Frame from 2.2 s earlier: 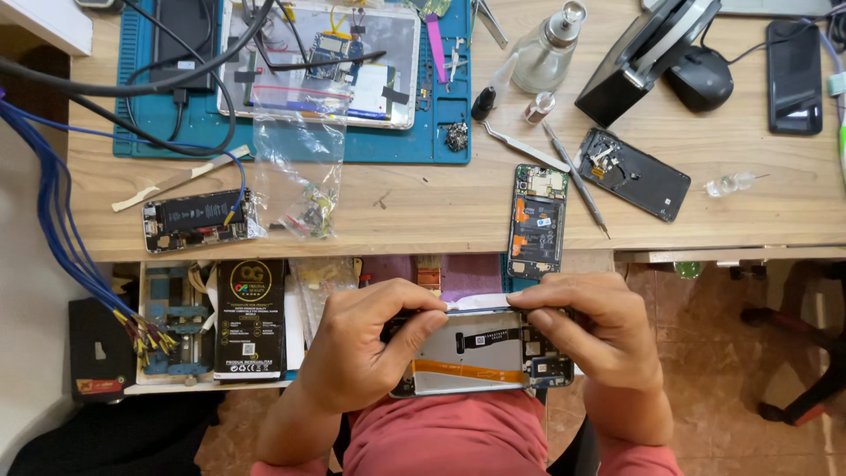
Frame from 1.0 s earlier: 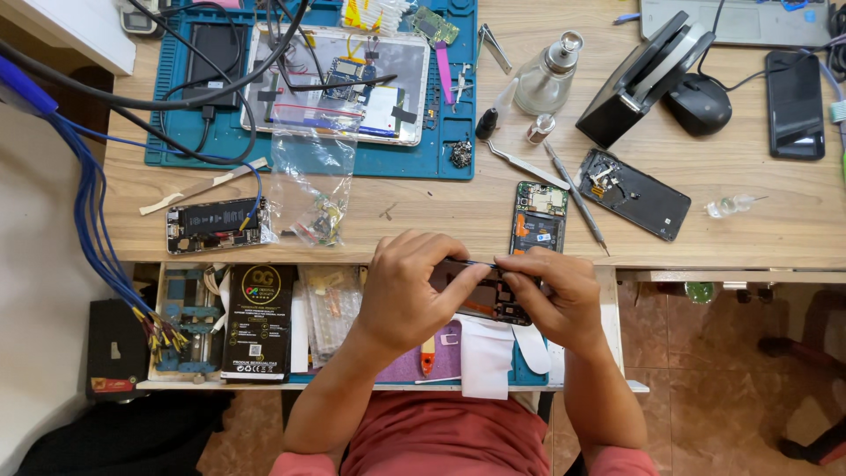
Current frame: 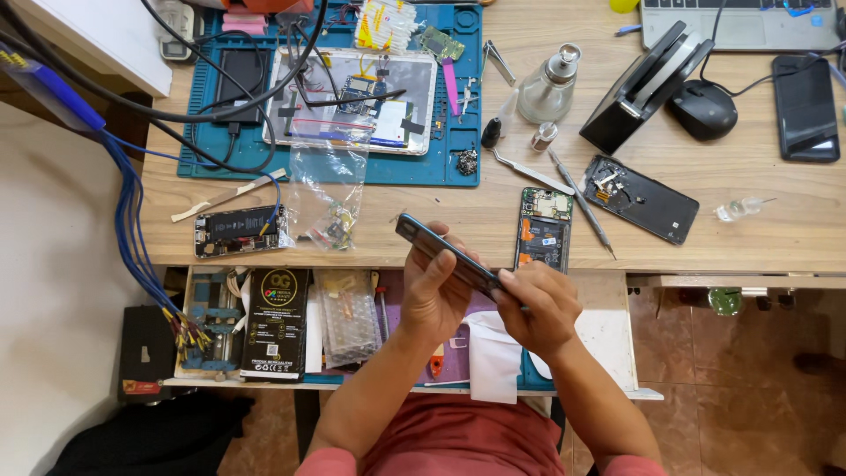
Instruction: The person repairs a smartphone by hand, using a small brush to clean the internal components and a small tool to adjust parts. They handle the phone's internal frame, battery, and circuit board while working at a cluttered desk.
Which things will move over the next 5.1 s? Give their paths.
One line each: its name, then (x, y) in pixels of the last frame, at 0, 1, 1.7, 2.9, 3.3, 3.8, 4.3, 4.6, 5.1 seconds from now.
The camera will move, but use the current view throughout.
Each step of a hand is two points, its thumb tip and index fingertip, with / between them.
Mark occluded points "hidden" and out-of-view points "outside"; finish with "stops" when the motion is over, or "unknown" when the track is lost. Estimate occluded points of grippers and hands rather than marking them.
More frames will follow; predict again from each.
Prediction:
phone frame with orange flex cable: (457, 260) (436, 253) (421, 247) (447, 272) (450, 273) (439, 268) stops
left hand: (453, 257)/(445, 229) (439, 255)/(430, 235) (415, 241)/(421, 203) (457, 276)/(467, 239) (459, 278)/(469, 240) (451, 276)/(457, 236) stops
right hand: (496, 282)/(499, 270) (488, 267)/(476, 260) (592, 233)/(602, 219) (508, 276)/(502, 264) (506, 277)/(500, 263) (501, 264)/(494, 259) (490, 268)/(491, 274) stops

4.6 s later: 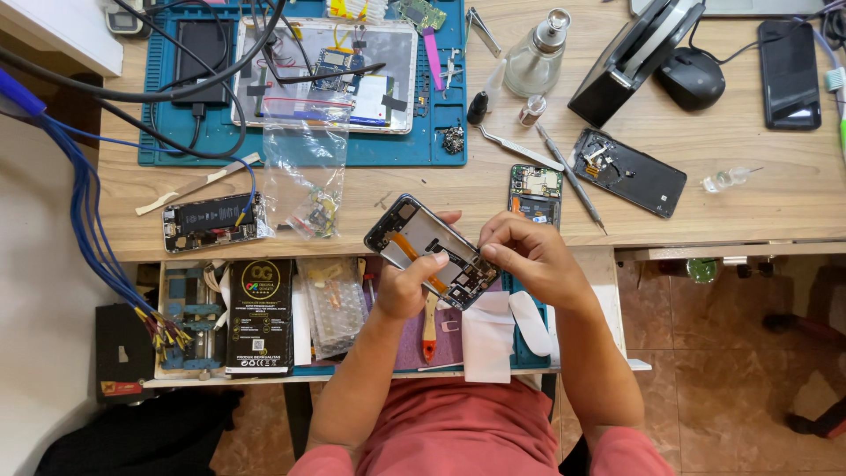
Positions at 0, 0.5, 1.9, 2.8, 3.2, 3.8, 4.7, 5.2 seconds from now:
phone frame with orange flex cable: (432, 251) (432, 251) (439, 247) (449, 256) stops
tiny thin dark phone part: hidden hidden (488, 248) (483, 244) (471, 243) stops
left hand: (443, 259)/(439, 222) (445, 259)/(443, 223) (446, 239)/(375, 182) (467, 241)/(471, 238) (462, 243)/(466, 237) (464, 245)/(467, 241) (458, 241)/(468, 237) (458, 240)/(466, 239)
right hand: (484, 248)/(484, 258) (481, 246)/(479, 255) (495, 238)/(490, 216) (489, 248)/(485, 238) (477, 248)/(474, 240) stops

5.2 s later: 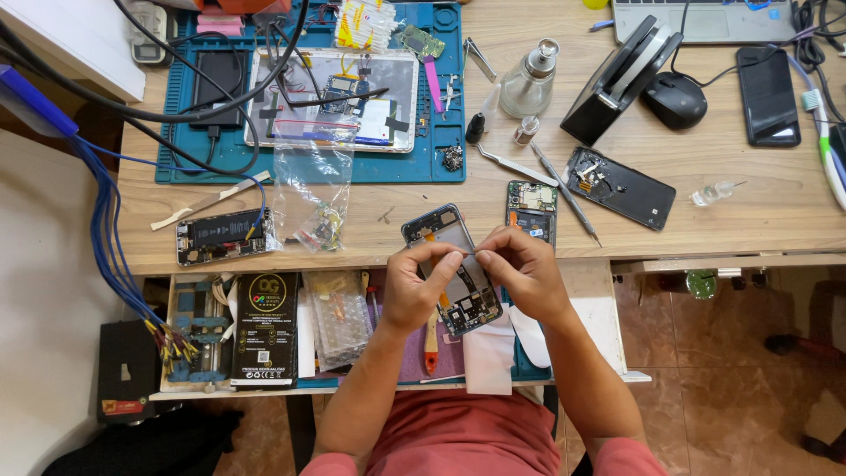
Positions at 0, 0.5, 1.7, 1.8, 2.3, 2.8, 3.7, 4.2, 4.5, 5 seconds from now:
phone frame with orange flex cable: (452, 268) (450, 270) (450, 265) (449, 266) (398, 254) (401, 259) (399, 278) stops
tiny thin dark phone part: (469, 253) (466, 255) (469, 247) (473, 246) (477, 233) (469, 239) (457, 248) (459, 239) stops
left hand: (459, 251)/(466, 251) (457, 249)/(467, 248) (460, 249)/(467, 247) (454, 241)/(465, 240) (383, 228)/(389, 223) (386, 239)/(367, 210) (395, 261)/(390, 201) (388, 254)/(385, 205) (386, 262)/(385, 203) (389, 256)/(383, 201)
right hand: (480, 253)/(477, 256) (476, 256)/(472, 254) (476, 251)/(470, 248) (480, 248)/(475, 249) (482, 230)/(485, 233) (476, 236)/(476, 238) (464, 245)/(464, 245) (465, 238)/(470, 241) stops

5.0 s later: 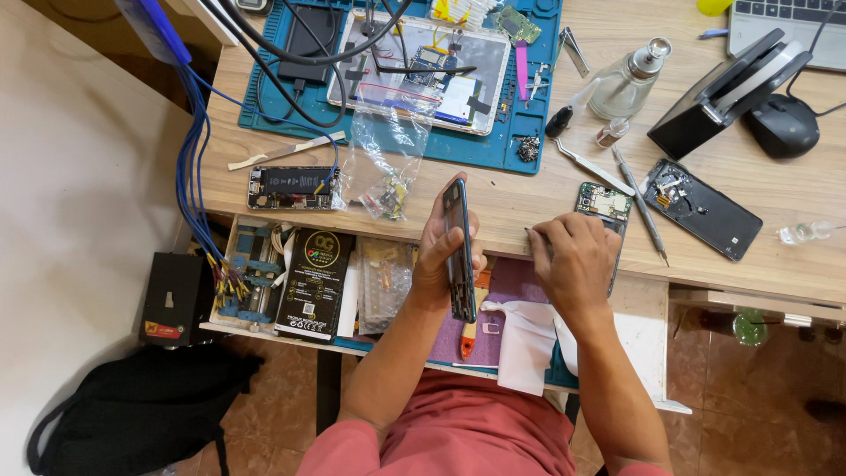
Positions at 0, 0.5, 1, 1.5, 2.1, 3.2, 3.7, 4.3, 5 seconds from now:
phone frame with orange flex cable: (459, 250) (457, 248) (456, 246) (456, 246) (448, 240) (452, 220) (465, 223) (472, 228) (475, 230)
small paintbrush with red-tipped wooden handle: (473, 315) (473, 315) (473, 315) (473, 315) (473, 315) (596, 282) (558, 297) (561, 286) (543, 290)
left hand: (460, 231)/(459, 177) (459, 230)/(457, 175) (454, 229)/(455, 177) (454, 227)/(455, 178) (449, 223)/(446, 182) (457, 216)/(443, 185) (473, 221)/(461, 182) (481, 227)/(468, 187) (490, 233)/(460, 177)
right hand: (535, 232)/(538, 232) (532, 229)/(536, 232) (557, 227)/(556, 223) (530, 244)/(533, 230) (544, 242)/(544, 237) (620, 290)/(627, 266) (535, 295)/(543, 285) (541, 286)/(548, 273) (525, 285)/(530, 280)

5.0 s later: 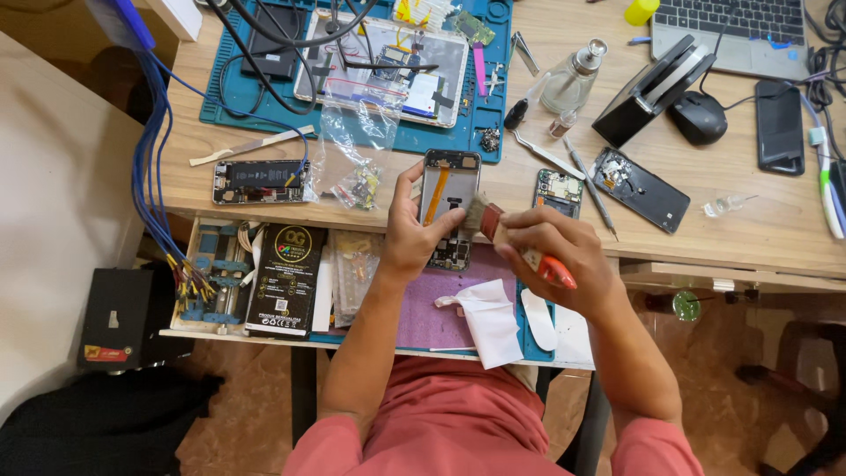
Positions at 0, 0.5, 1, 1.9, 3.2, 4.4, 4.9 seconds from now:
small paintbrush with red-tipped wooden handle: (520, 243) (519, 243) (535, 254) (528, 250) (542, 260) (537, 248) (528, 265)
left hand: (462, 210)/(432, 160) (463, 209)/(431, 159) (461, 213)/(439, 167) (459, 209)/(445, 173) (460, 208)/(455, 177) stops
right hand: (501, 247)/(505, 242) (497, 252)/(505, 244) (517, 257)/(524, 254) (507, 254)/(516, 248) (518, 265)/(522, 257) (522, 257)/(528, 246) (505, 278)/(513, 266)

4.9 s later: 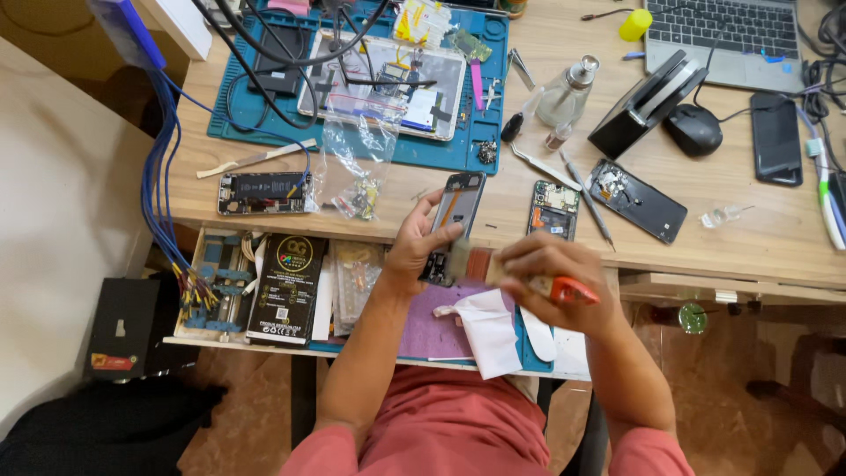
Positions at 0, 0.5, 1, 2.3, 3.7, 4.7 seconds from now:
phone frame with orange flex cable: (452, 229) (430, 216) (429, 213) (425, 211) (427, 209) (457, 223)
small paintbrush with red-tipped wooden handle: (518, 275) (465, 291) (440, 315) (446, 309) stops
left hand: (461, 227)/(453, 192) (433, 213)/(432, 183) (434, 209)/(432, 182) (436, 205)/(411, 188) (435, 207)/(405, 187) (473, 228)/(475, 225)
right hand: (495, 287)/(504, 276) (450, 302)/(449, 295) (441, 302)/(432, 302) (517, 227)/(515, 221) (498, 241)/(491, 240) (493, 231)/(495, 223)

